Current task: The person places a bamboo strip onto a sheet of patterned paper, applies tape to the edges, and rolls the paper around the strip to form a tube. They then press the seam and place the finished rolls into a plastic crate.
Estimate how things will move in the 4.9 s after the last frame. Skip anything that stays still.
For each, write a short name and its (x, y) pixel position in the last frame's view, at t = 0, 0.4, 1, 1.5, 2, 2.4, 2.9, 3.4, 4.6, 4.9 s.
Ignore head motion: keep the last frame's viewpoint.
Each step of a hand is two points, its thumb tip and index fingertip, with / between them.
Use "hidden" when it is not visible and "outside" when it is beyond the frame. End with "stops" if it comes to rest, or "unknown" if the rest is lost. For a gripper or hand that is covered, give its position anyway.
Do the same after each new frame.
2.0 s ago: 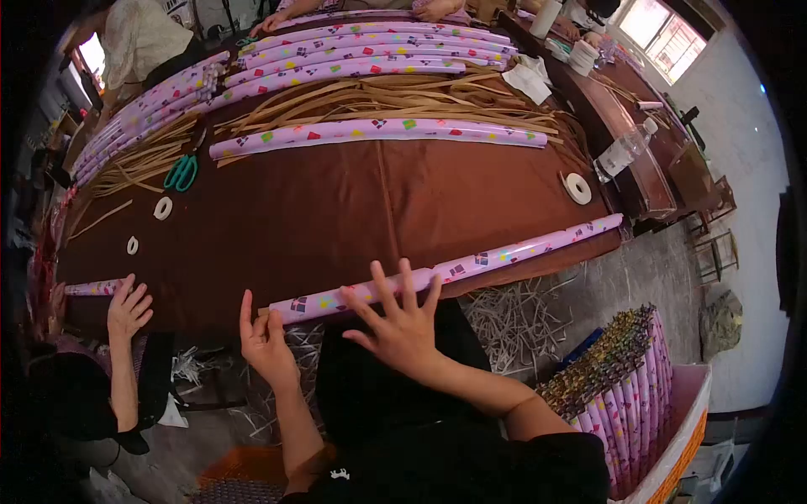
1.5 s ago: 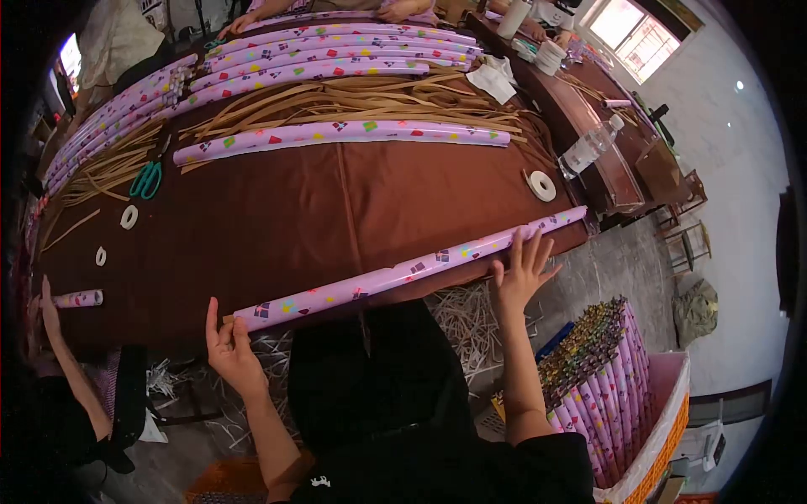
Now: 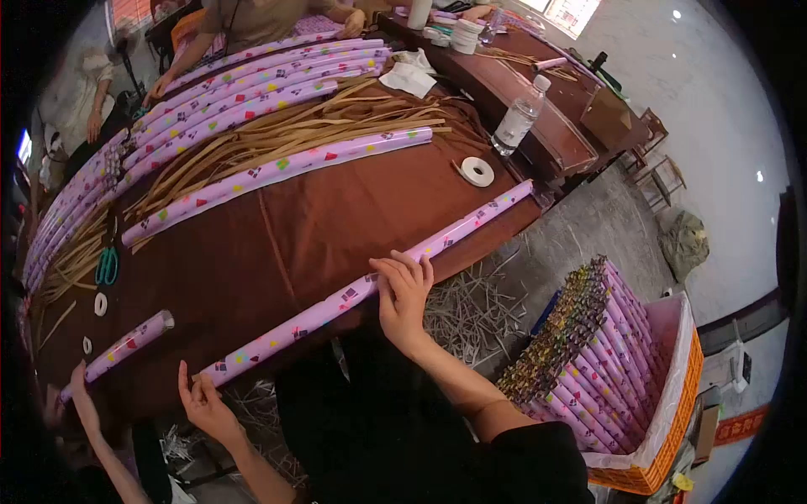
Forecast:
purple patterned paper tube: (366, 287) (364, 310) (336, 322) (303, 300) (307, 284) (323, 291) stops
purple patterned paper tube: (116, 353) (116, 353) (116, 353) (116, 353) (116, 353) (198, 261) (167, 182) (169, 199) (181, 200) (186, 200)
left hand: (202, 373)/(183, 360) (161, 384)/(136, 373) (146, 401)/(167, 395) (129, 381)/(114, 385) (177, 339)/(163, 330) (157, 266)/(165, 274) (157, 218)/(159, 194) (170, 243)/(164, 203) (171, 241)/(171, 206) (147, 243)/(145, 209)
right hand: (376, 280)/(377, 261) (432, 299)/(424, 272) (419, 367)/(416, 344) (378, 295)/(351, 268) (315, 265)/(305, 225) (224, 274)/(212, 253) (225, 203)/(205, 171) (183, 221)/(184, 250) (194, 220)/(189, 254) (196, 224)/(190, 258)

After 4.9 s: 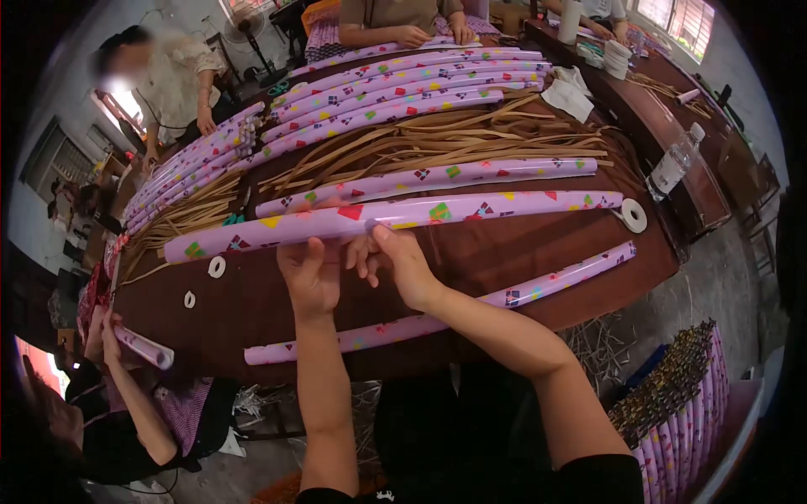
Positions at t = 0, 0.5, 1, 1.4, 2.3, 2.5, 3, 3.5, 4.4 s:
purple patterned paper tube: (469, 307) (469, 307) (469, 307) (469, 307) (469, 307) (469, 307) (469, 307) (389, 349) (403, 328)
purple patterned paper tube: (393, 215) (426, 197) (458, 210) (457, 207) (345, 217) (335, 221) (304, 224) (299, 240) (363, 278)
left hand: (309, 238)/(307, 198) (245, 250)/(242, 213) (237, 247)/(235, 215) (239, 244)/(239, 213) (252, 251)/(255, 231) (262, 244)/(260, 239) (254, 226)/(250, 229) (191, 266)/(214, 263) (230, 285)/(259, 289)
right hand: (372, 227)/(354, 259) (469, 182)/(410, 180) (434, 209)/(397, 196) (414, 210)/(388, 199) (446, 174)/(416, 201) (440, 169)/(414, 211) (462, 330)/(456, 290) (482, 321)/(483, 295) (457, 280)/(447, 245)

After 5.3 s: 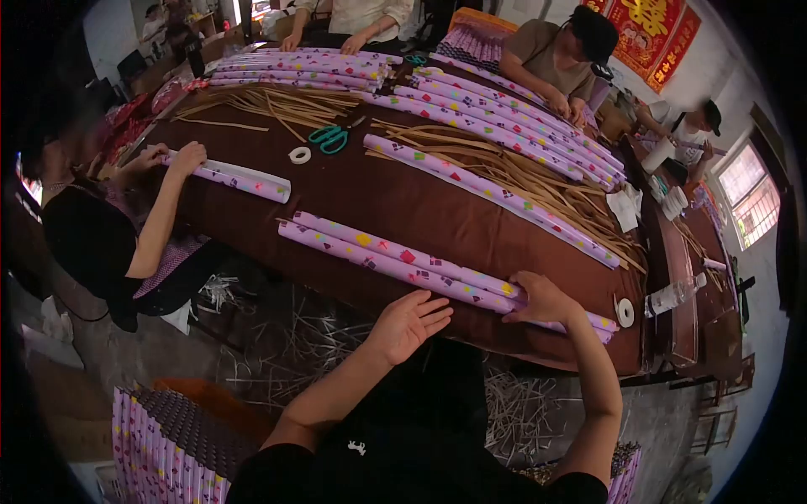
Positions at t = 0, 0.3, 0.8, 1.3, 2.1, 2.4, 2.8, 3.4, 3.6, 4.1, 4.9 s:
purple patterned paper tube: (435, 282) (439, 293) (438, 271) (467, 275) (475, 266) (547, 260) (621, 335) (635, 463) (612, 473) (581, 497) outside
purple patterned paper tube: (448, 270) (451, 279) (461, 259) (492, 269) (498, 261) (570, 263) (639, 348) (633, 475) (606, 484) outside outside
left hand: (422, 293)/(432, 290) (431, 294)/(430, 286) (474, 305)/(479, 282) (502, 320)/(506, 285) (511, 305)/(513, 281) (576, 291)/(582, 265) (608, 311)/(612, 285) (573, 291)/(575, 289) stops
right hand: (507, 321)/(509, 282) (502, 341)/(513, 308) (479, 387)/(501, 351) (496, 390)/(502, 368) (494, 416)/(481, 386) (524, 411)/(514, 379) (571, 431)/(576, 401) (607, 468)/(607, 458) (600, 470)/(602, 462) (588, 502)/(586, 503) (586, 492)/(601, 502)

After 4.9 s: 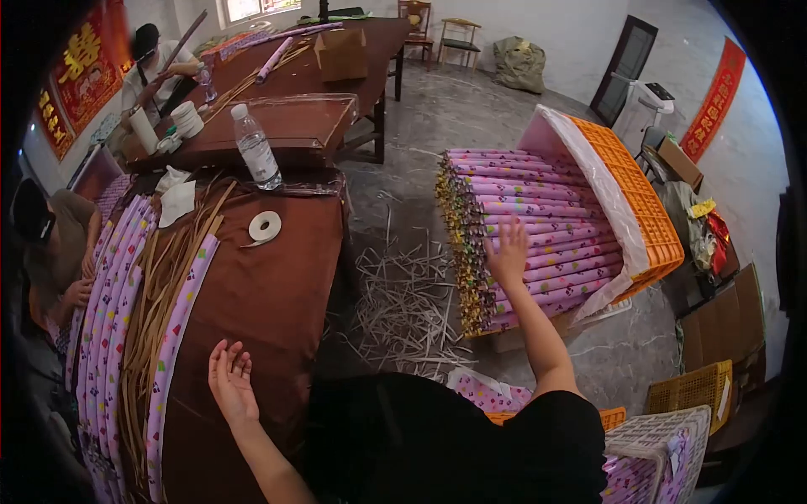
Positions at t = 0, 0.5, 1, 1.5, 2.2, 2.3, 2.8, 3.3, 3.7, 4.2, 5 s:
loosely rolled purple patterned paper: (168, 350) (168, 350) (168, 350) (172, 354) (230, 371) (231, 372) (223, 413) (152, 472) (99, 375) (267, 411) (265, 403)
left hand: (217, 353)/(221, 340) (217, 355)/(222, 346) (223, 358)/(229, 350) (185, 403)/(188, 394) (174, 418)/(185, 398) (172, 422)/(184, 401) (163, 466)/(166, 434) (123, 477)/(102, 474) (134, 425)/(113, 418) (262, 482)/(239, 460) (262, 479)/(239, 468)
right hand: (487, 241)/(504, 217) (478, 263)/(475, 238) (222, 331)/(211, 325) (177, 341)/(168, 337) (197, 415)/(179, 397) (196, 420)/(177, 401) (198, 470)/(174, 447) (230, 503)/(186, 491) (253, 489)/(213, 487) (280, 416)/(260, 401) (275, 421)/(256, 408)

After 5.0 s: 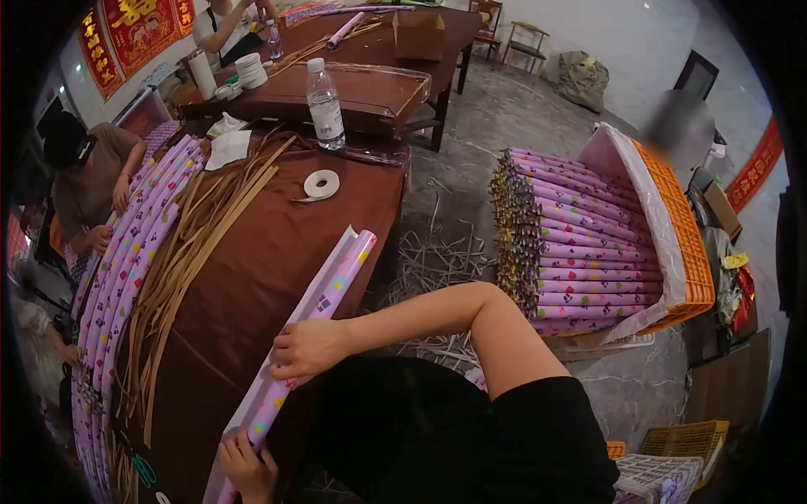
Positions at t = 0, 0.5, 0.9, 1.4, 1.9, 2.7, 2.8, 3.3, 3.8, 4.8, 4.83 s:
loosely rolled purple patterned paper: (284, 365) (286, 370) (265, 382) (257, 396) (250, 416) (249, 415) (247, 416) (251, 411) (240, 435) (249, 420) (248, 421)
large white tape roll: (322, 184) (322, 184) (322, 184) (322, 184) (312, 187) (227, 402) (218, 431) (223, 446) (236, 466) (239, 455) (238, 454)
left hand: (264, 445)/(242, 429) (261, 444)/(244, 422) (263, 432)/(244, 417) (270, 427)/(245, 411) (266, 408)/(242, 396) (275, 399)/(257, 387) (273, 407)/(252, 395) (280, 405)/(252, 397) (229, 494)/(220, 490) outside outside
right hand: (294, 386)/(277, 368) (309, 385)/(292, 364) (286, 367)/(271, 356) (295, 363)/(271, 356) (285, 211)/(279, 192) (193, 413)/(202, 428) (191, 436)/(205, 449) (199, 449)/(215, 455) (234, 476)/(235, 467) (240, 474)/(221, 471) (239, 474)/(221, 472)

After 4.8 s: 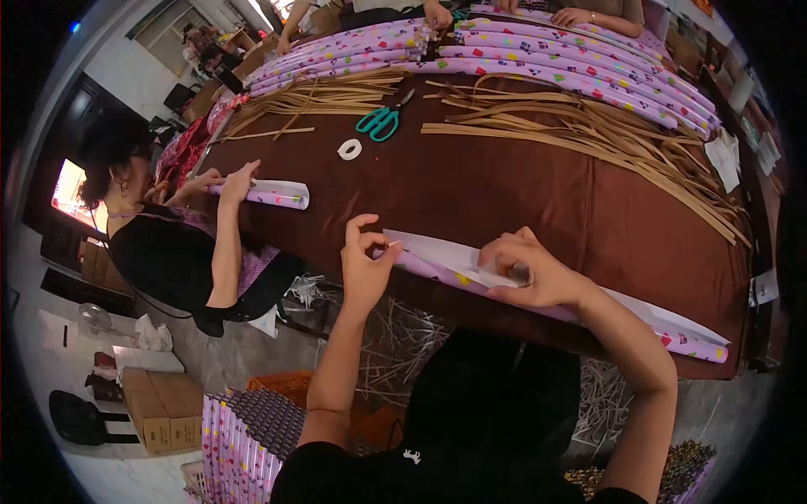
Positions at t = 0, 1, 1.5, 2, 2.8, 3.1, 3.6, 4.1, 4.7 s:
large white tape roll: (498, 276) (510, 263) (509, 262) (509, 260) (504, 255) (572, 279) (665, 315) (648, 309) (637, 306)
left hand: (397, 245)/(381, 225) (393, 231)/(376, 206) (395, 230)/(379, 206) (393, 230)/(378, 208) (473, 279)/(475, 261) stops
right hand: (490, 295)/(484, 268) (494, 281)/(487, 271) (497, 272)/(500, 265) (498, 272)/(499, 265) (495, 272)/(499, 263) (508, 270)/(507, 238) (643, 297)/(669, 290) (634, 297)/(655, 283) (628, 295)/(649, 277)

